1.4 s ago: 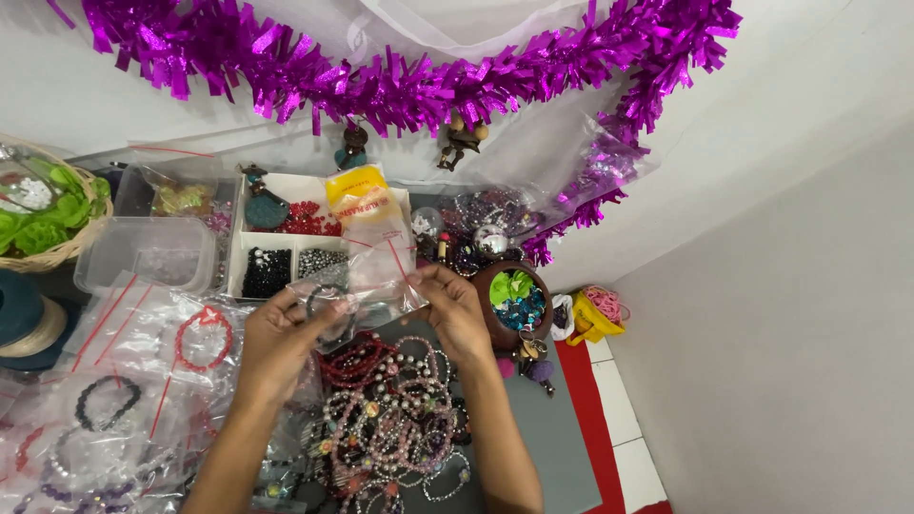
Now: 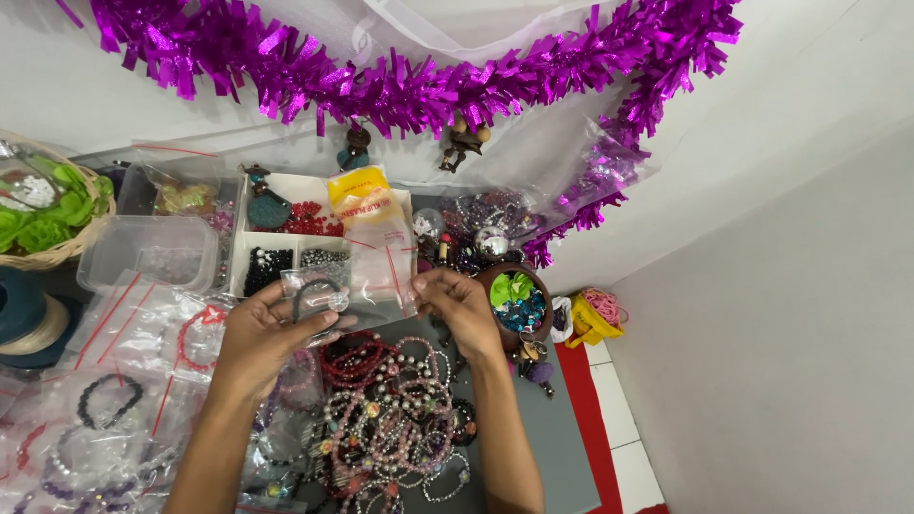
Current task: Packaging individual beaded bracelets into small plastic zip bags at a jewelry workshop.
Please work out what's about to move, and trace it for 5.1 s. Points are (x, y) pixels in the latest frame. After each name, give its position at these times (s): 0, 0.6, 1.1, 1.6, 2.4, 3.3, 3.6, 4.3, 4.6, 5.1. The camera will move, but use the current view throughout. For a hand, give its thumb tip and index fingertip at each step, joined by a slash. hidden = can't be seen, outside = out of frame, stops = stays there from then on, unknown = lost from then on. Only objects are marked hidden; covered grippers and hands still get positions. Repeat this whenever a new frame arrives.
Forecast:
clear zip bag with black beaded bracelet: (343, 296) (333, 296) (330, 293) (325, 289) (346, 294) (345, 298) (354, 305) (361, 312) stops
left hand: (339, 319)/(322, 282) (320, 317)/(305, 279) (312, 315)/(309, 279) (308, 310)/(304, 269) (332, 308)/(315, 272) (332, 311)/(315, 276) (333, 322)/(320, 286) (346, 328)/(336, 284) (354, 334)/(344, 290) (357, 337)/(347, 291)
right hand: (420, 284)/(416, 282) (496, 260)/(494, 260) (567, 273)/(559, 279) (492, 291)/(504, 254) (395, 304)/(392, 304) (392, 309)/(391, 304) (394, 298)/(397, 294) (404, 284)/(403, 286) (408, 284)/(406, 287) (411, 282)/(410, 289)

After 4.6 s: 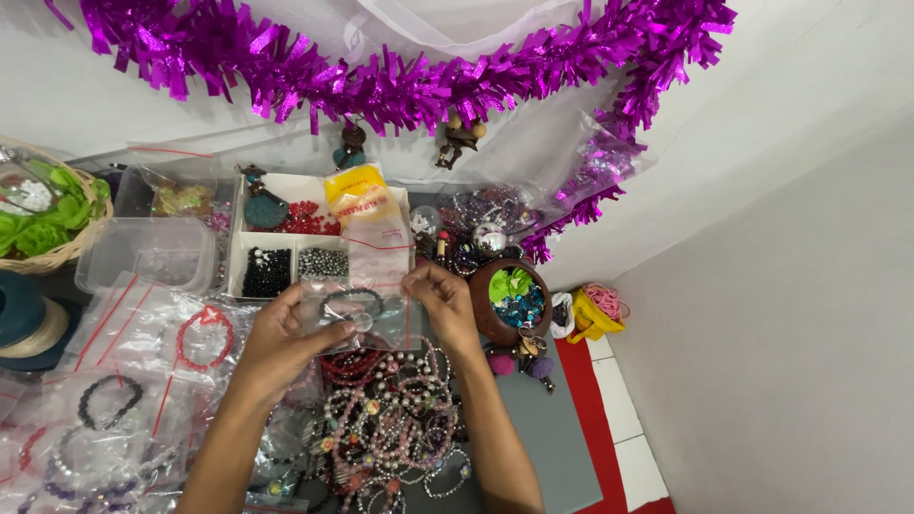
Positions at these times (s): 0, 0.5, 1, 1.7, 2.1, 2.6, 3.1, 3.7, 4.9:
clear zip bag with black beaded bracelet: (357, 311) (357, 312) (326, 299) (365, 302) (375, 356) (155, 359) (170, 360) stops
empty clear zip bag: hidden hidden hidden hidden hidden hidden hidden (383, 261) (349, 313)
left hand: (350, 331)/(340, 287) (354, 334)/(343, 289) (313, 321)/(299, 273) (324, 324)/(317, 282) (350, 355)/(354, 339) (62, 350)/(49, 369) unknown
right hand: (404, 280)/(402, 284) (407, 279)/(406, 286) (432, 328)/(430, 316) (415, 288)/(416, 278) (397, 328)/(389, 315) (400, 317)/(398, 297) (406, 293)/(404, 278) (405, 284)/(397, 281) (378, 323)/(357, 321)

